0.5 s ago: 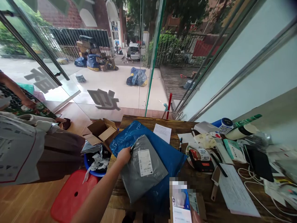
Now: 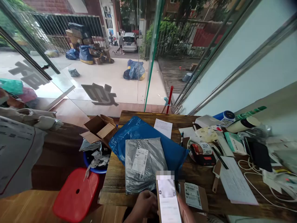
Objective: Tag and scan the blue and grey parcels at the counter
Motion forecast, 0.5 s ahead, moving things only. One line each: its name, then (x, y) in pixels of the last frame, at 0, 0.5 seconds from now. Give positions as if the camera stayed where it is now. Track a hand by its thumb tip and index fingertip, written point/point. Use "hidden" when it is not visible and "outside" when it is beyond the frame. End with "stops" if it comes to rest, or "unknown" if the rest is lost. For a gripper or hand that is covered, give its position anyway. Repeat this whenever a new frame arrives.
smartphone: (168, 201) (139, 182)
left hand: (157, 190)/(152, 197) (128, 192)/(126, 195)
right hand: (177, 196)/(168, 190) (147, 170)/(137, 171)

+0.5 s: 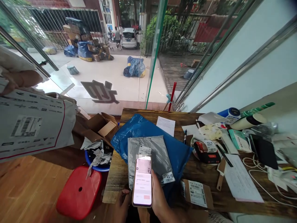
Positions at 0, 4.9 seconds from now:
large blue plastic parcel: (155, 139) (138, 167)
left hand: (131, 191)/(129, 194) (107, 174)/(109, 169)

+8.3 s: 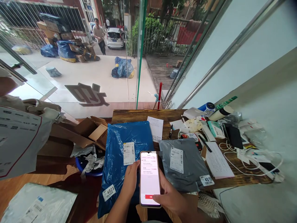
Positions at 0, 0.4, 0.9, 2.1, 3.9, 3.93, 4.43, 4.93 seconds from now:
smartphone: (150, 179) (150, 179) (154, 181) (167, 186) hidden hidden hidden (192, 188)
grey plastic parcel: (183, 164) (183, 164) (183, 164) (183, 164) (177, 167) (172, 168) (139, 177) (138, 179)
left hand: (140, 158)/(143, 165) (139, 160)/(143, 164) (145, 164)/(147, 173) (166, 165)/(162, 175) (166, 182)/(159, 169) (160, 183)/(154, 170) (124, 191)/(119, 184) (127, 191)/(130, 177)
right hand: (154, 200)/(150, 164) (156, 204)/(148, 165) (158, 185)/(153, 167) (173, 188)/(166, 167) unknown

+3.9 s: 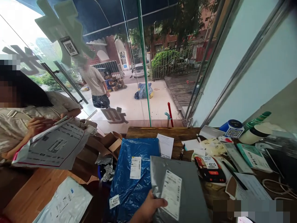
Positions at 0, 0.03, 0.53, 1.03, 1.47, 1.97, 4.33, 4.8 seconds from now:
smartphone: hidden hidden hidden outside outside outside (178, 221) outside
grey plastic parcel: (179, 190) (172, 189) (143, 194) (140, 195) stops
left hand: (164, 203)/(162, 190) (158, 202)/(157, 189) (128, 207)/(126, 199) (131, 208)/(136, 194) (133, 207)/(134, 191) (133, 208)/(137, 192) unknown

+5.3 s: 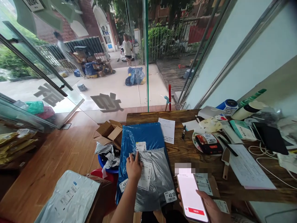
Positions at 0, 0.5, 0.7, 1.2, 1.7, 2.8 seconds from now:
smartphone: (192, 195) (189, 195) (188, 194) (187, 194) (185, 194) (239, 202)
left hand: (138, 162)/(137, 151) (139, 161)/(138, 151) (138, 161)/(137, 151) (138, 177)/(141, 171) (139, 166)/(143, 155) (192, 201)/(187, 167)
right hand: (193, 188)/(184, 186) (190, 186)/(181, 185) (190, 186)/(180, 184) (188, 186)/(179, 183) (186, 186)/(176, 183) (247, 197)/(231, 188)

